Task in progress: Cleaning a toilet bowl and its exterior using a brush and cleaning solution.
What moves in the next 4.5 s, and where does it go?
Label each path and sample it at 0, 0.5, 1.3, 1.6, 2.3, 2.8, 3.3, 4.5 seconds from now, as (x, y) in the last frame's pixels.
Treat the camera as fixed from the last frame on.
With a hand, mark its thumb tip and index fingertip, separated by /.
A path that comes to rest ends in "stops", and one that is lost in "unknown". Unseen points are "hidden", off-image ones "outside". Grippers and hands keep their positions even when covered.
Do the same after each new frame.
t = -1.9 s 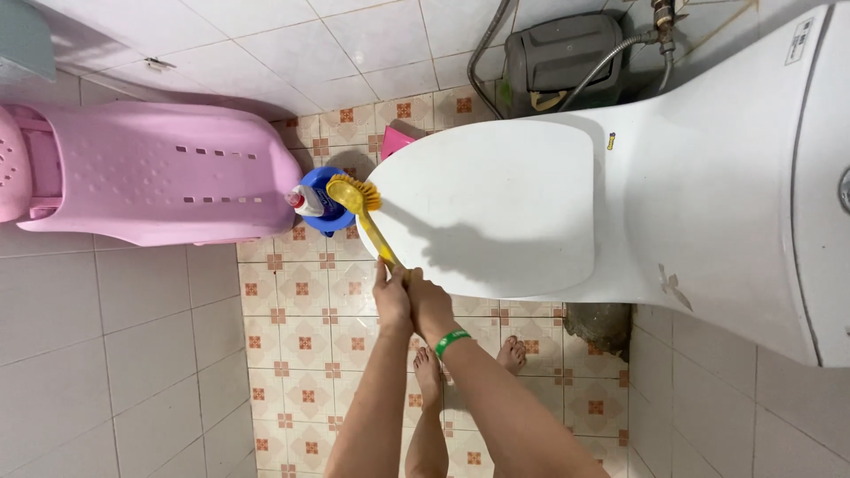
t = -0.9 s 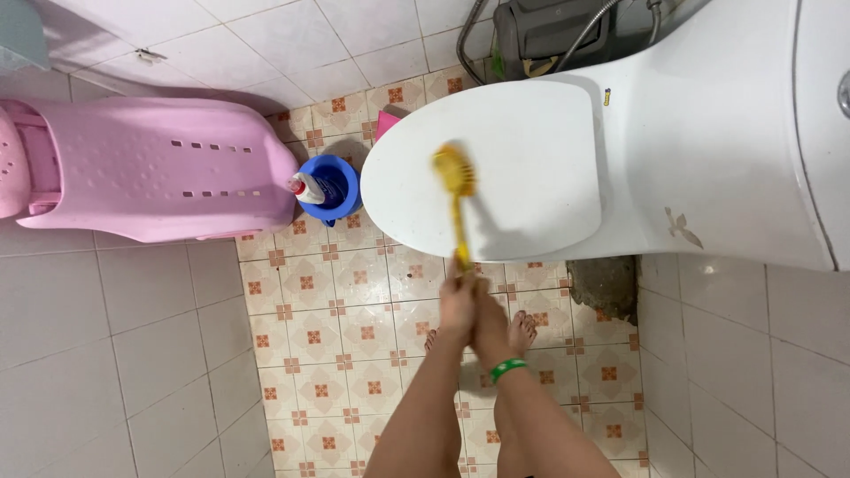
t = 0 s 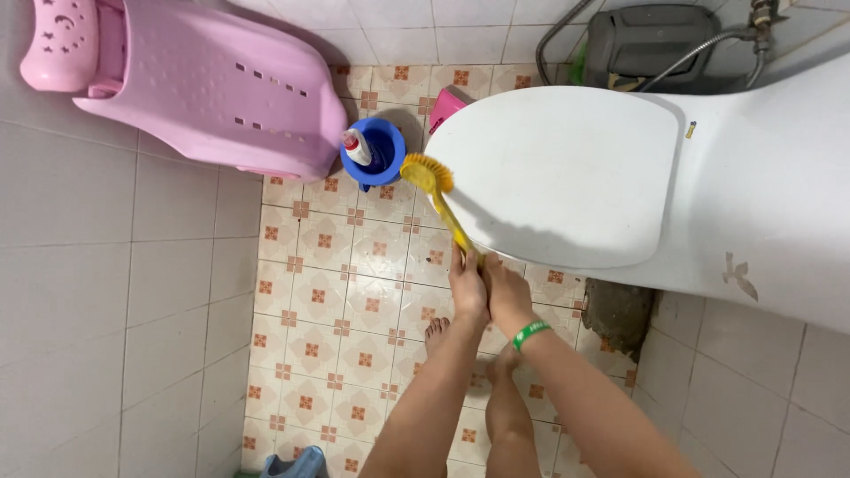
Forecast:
yellow scrub brush: (448, 216) (440, 204) (464, 262) (545, 331) (582, 311) (609, 316) (592, 307) (568, 281)
left hand: (472, 252)/(459, 241) (472, 243)/(457, 235) (493, 306)/(476, 293) (579, 396)/(557, 371) (593, 370)/(569, 343) (622, 384)/(599, 352) (607, 374)/(584, 345) (608, 345)/(583, 314)
right hand: (484, 271)/(491, 269) (483, 263)/(491, 266) (504, 337)/(513, 324) (580, 424)/(590, 413) (575, 407)/(587, 386) (593, 413)/(610, 395) (584, 399)/(592, 386) (592, 374)/(599, 373)

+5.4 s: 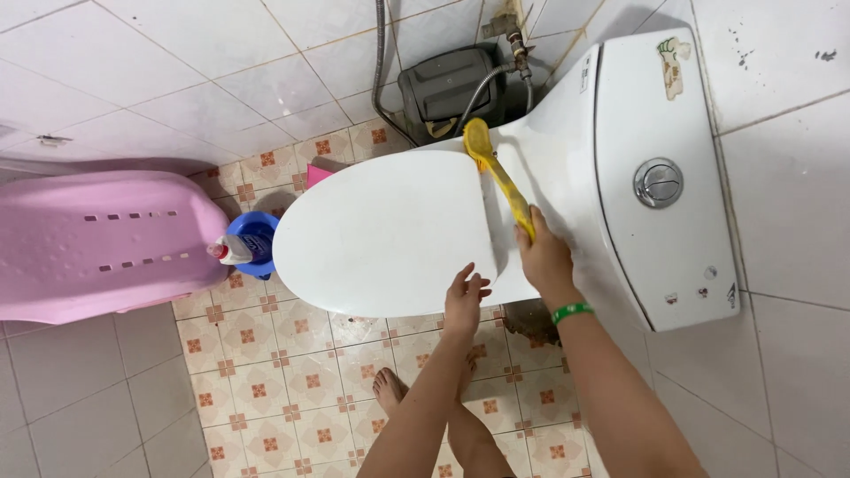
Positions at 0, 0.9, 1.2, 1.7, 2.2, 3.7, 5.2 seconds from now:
yellow scrub brush: (505, 182) (457, 156) (364, 173) (517, 241) (506, 347) (393, 383) (416, 228)
left hand: (477, 276)/(472, 265) (375, 264)/(381, 253) (358, 243)/(368, 233) (362, 272)/(372, 262) (434, 356)/(440, 346) (378, 442)/(376, 402) (402, 282)/(392, 259)
right hand: (518, 229)/(532, 208) (472, 207)/(492, 181) (389, 219)/(405, 194) (519, 296)/(539, 272) (487, 399)/(494, 399) (357, 472)/(390, 437) (406, 274)/(426, 257)

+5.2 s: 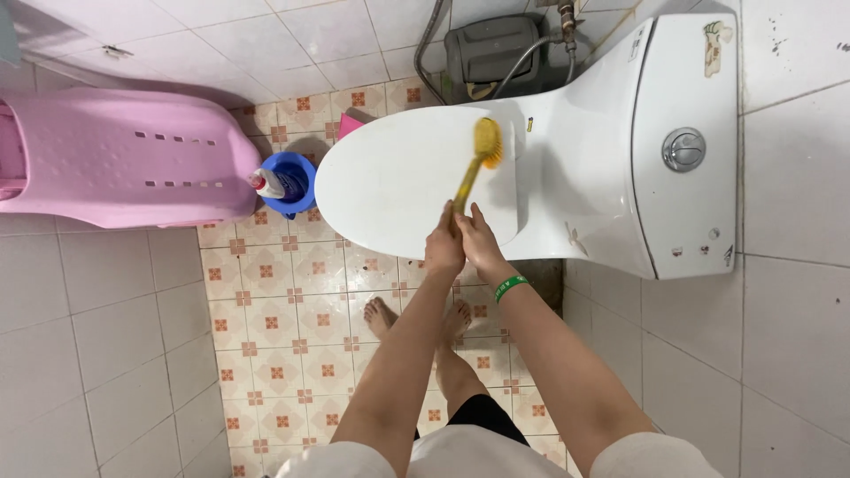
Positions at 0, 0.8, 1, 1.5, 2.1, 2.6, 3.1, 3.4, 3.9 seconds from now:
yellow scrub brush: (470, 175) (338, 162) (400, 132) (337, 135) (345, 150) (492, 154) (657, 59) (687, 93) (722, 49)
left hand: (450, 224)/(442, 203) (372, 207)/(358, 200) (396, 201)/(389, 174) (342, 192)/(336, 176) (348, 204)/(354, 191) (458, 250)/(449, 204) (607, 141)/(597, 97) (629, 155)/(629, 105) (678, 107)/(660, 76)
right hand: (459, 215)/(474, 204) (340, 202)/(349, 181) (384, 167)/(399, 148) (327, 170)/(339, 150) (346, 191)/(356, 166) (458, 201)/(493, 174) (662, 237)/(672, 210) (664, 165)/(665, 149) (681, 158)/(663, 145)

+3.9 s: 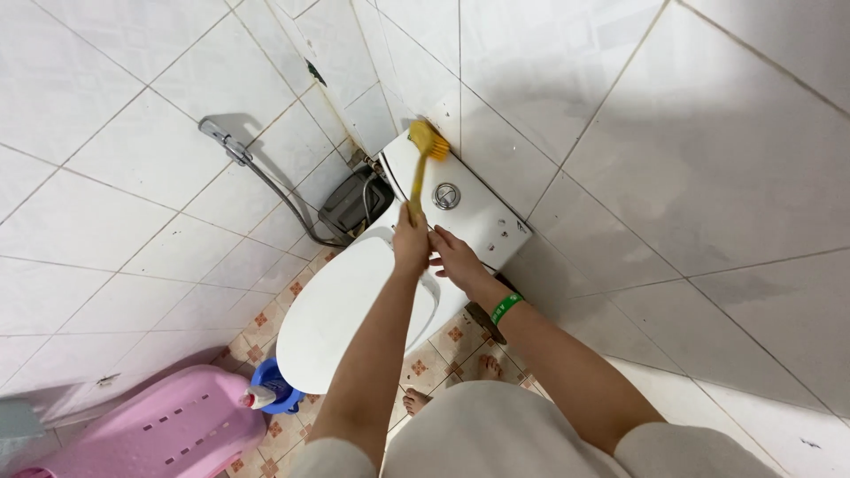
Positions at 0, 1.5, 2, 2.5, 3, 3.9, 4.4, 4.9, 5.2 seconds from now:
yellow scrub brush: (418, 177) (405, 200) (405, 206) (425, 221) (444, 221) (459, 222) (458, 226) (411, 211) (448, 241)
left hand: (420, 212)/(407, 200) (406, 282)/(384, 244) (411, 291)/(386, 254) (420, 311)/(401, 275) (428, 302)/(416, 263) (445, 303)/(430, 261) (448, 311)/(431, 268) (411, 289)/(389, 256) (436, 330)/(419, 298)
right hand: (433, 235)/(435, 228) (395, 227)/(389, 243) (395, 237)/(392, 253) (413, 255)/(408, 271) (425, 248)/(420, 262) (442, 248)/(436, 263) (442, 255)/(437, 271) (398, 239)/(394, 254) (432, 271)/(425, 287)

